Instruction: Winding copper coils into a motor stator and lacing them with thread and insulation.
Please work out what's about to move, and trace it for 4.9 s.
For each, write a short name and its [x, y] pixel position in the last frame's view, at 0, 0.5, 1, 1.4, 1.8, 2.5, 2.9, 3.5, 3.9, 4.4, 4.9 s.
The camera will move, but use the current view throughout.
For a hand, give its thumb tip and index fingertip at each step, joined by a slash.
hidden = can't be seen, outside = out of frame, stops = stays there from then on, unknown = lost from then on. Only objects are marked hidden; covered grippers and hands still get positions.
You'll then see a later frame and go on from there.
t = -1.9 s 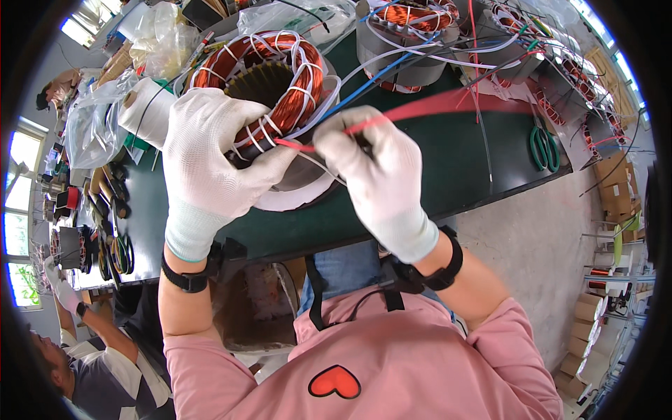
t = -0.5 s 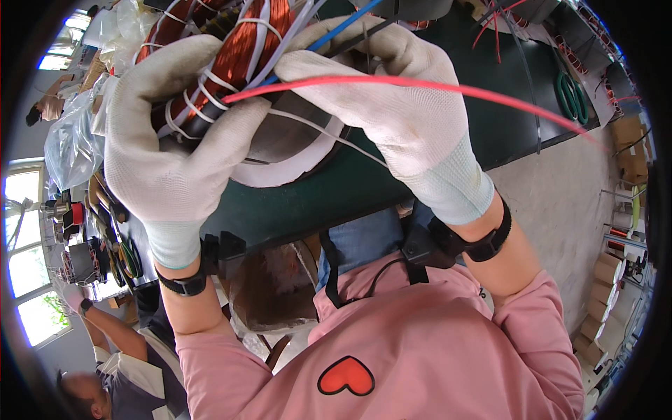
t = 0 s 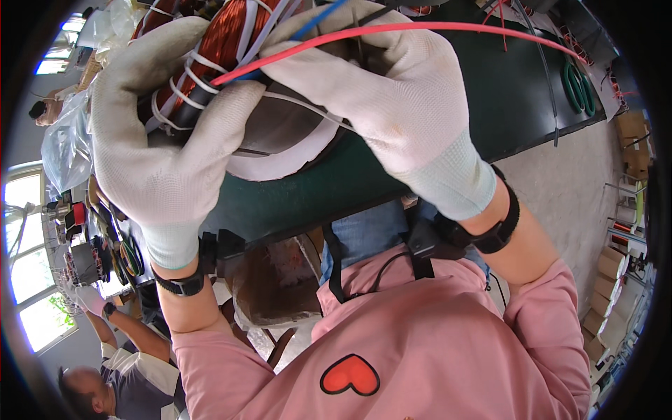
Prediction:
copper-wound motor stator: [239, 68] [235, 61] [237, 60] [223, 50] [228, 50] [251, 80] [242, 89] [228, 94] [212, 95] [205, 89] [217, 109]
metal lacing needle: hidden hidden hidden hidden hidden [302, 217] [273, 130] [269, 86] [269, 83] [265, 133] [264, 181]
white lacing thread: [304, 106] [304, 106] [304, 106] [263, 103] [316, 133] [328, 147] [274, 104] [254, 84] [260, 88] [380, 211] [309, 110]
red, blue and black lead wires: [383, 29] [382, 31] [388, 39] [396, 44] outside outside stops
left hand: [238, 84]/[182, 25] [239, 90]/[176, 31] [236, 94]/[181, 32] [237, 100]/[197, 65] [227, 115]/[215, 96] [187, 113]/[144, 24] [108, 90]/[135, 22] [113, 84]/[138, 28] [134, 58]/[163, 22] [176, 59]/[212, 34] [128, 109]/[150, 66]
right hand: [277, 67]/[263, 54] [273, 65]/[274, 44] [274, 62]/[277, 47] [276, 91]/[286, 48] [271, 76]/[281, 50] [341, 225]/[326, 218] [306, 161]/[270, 167] [293, 93]/[263, 128] [269, 94]/[301, 136] [266, 97]/[297, 146] [304, 242]/[306, 255]

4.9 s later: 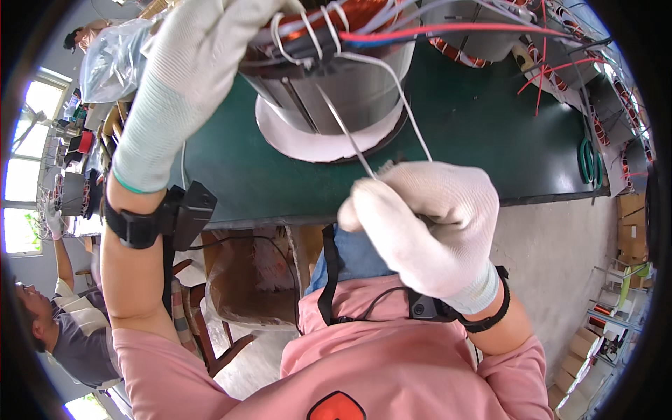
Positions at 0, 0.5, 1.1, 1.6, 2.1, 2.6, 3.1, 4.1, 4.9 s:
copper-wound motor stator: [326, 58] [337, 76] [344, 75] [342, 62] [341, 47] [342, 67] [334, 54] [343, 35] [341, 35]
metal lacing needle: [346, 131] [377, 105] [381, 97] [348, 71] [378, 80] [410, 92] [419, 82] [374, 52] [511, 195]
white lacing thread: [401, 92] [422, 70] [427, 59] [431, 59] [429, 58] [435, 69] [433, 62] [388, 56] [379, 50]
left hand: [256, 12]/outside outside outside outside outside outside [247, 14]/outside outside outside
right hand: [364, 197]/[354, 217] [385, 127]/[360, 161] [381, 109]/[361, 156] [358, 87]/[351, 148] [349, 82]/[334, 136] [416, 125]/[389, 170] [427, 112]/[409, 165] [388, 68]/[363, 125] [381, 57]/[357, 107]

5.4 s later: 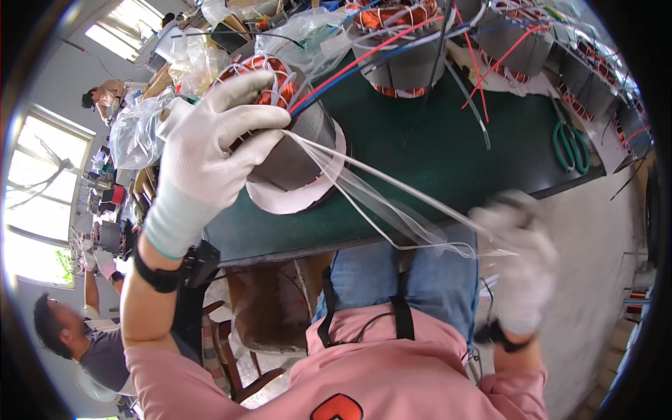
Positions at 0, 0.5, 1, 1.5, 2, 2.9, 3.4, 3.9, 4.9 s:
copper-wound motor stator: [281, 126] [262, 129] [259, 123] [252, 124] [250, 117] [263, 118] [272, 122] [274, 120] [274, 128]
metal lacing needle: [496, 253] [512, 266] [522, 275] [485, 233] [292, 87] [291, 163] [279, 156] [271, 152] hidden
white lacing thread: [383, 189] [402, 214] [411, 204] [306, 168] [232, 139] [292, 120] [423, 136] [294, 146] [381, 211]
left hand: [262, 133]/[278, 117] [271, 131]/[282, 121] [260, 153]/[271, 146] [322, 235]/[332, 216] [266, 163]/[246, 127] [272, 146]/[249, 134] [267, 151]/[247, 132] [241, 83]/[257, 84] [266, 153]/[276, 145]
right hand: [520, 255]/[529, 222] [591, 331]/[597, 315] [567, 278]/[563, 268] [442, 225]/[433, 209] [273, 144]/[259, 171] [329, 187]/[312, 217] [541, 235]/[528, 230] [280, 166]/[268, 187] [557, 307]/[562, 289]

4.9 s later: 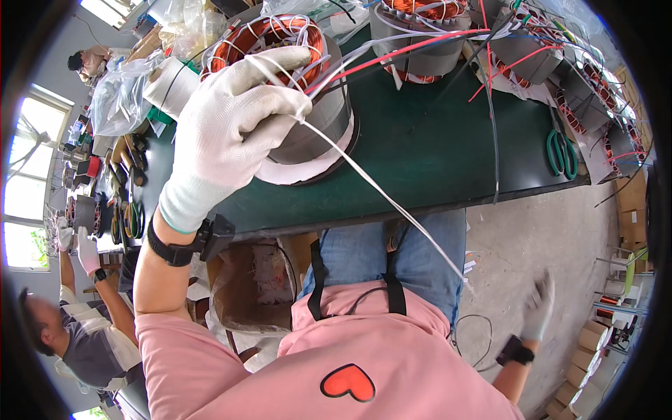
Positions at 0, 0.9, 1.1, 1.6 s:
white lacing thread: [378, 189] [327, 146] [288, 119] [265, 103]
left hand: [280, 117]/[292, 109] [317, 192]/[338, 167] [314, 206]/[330, 185] [266, 121]/[261, 92]
right hand: [539, 298]/[544, 281] [452, 222]/[439, 209] [312, 149]/[303, 135] [336, 86]/[313, 130]

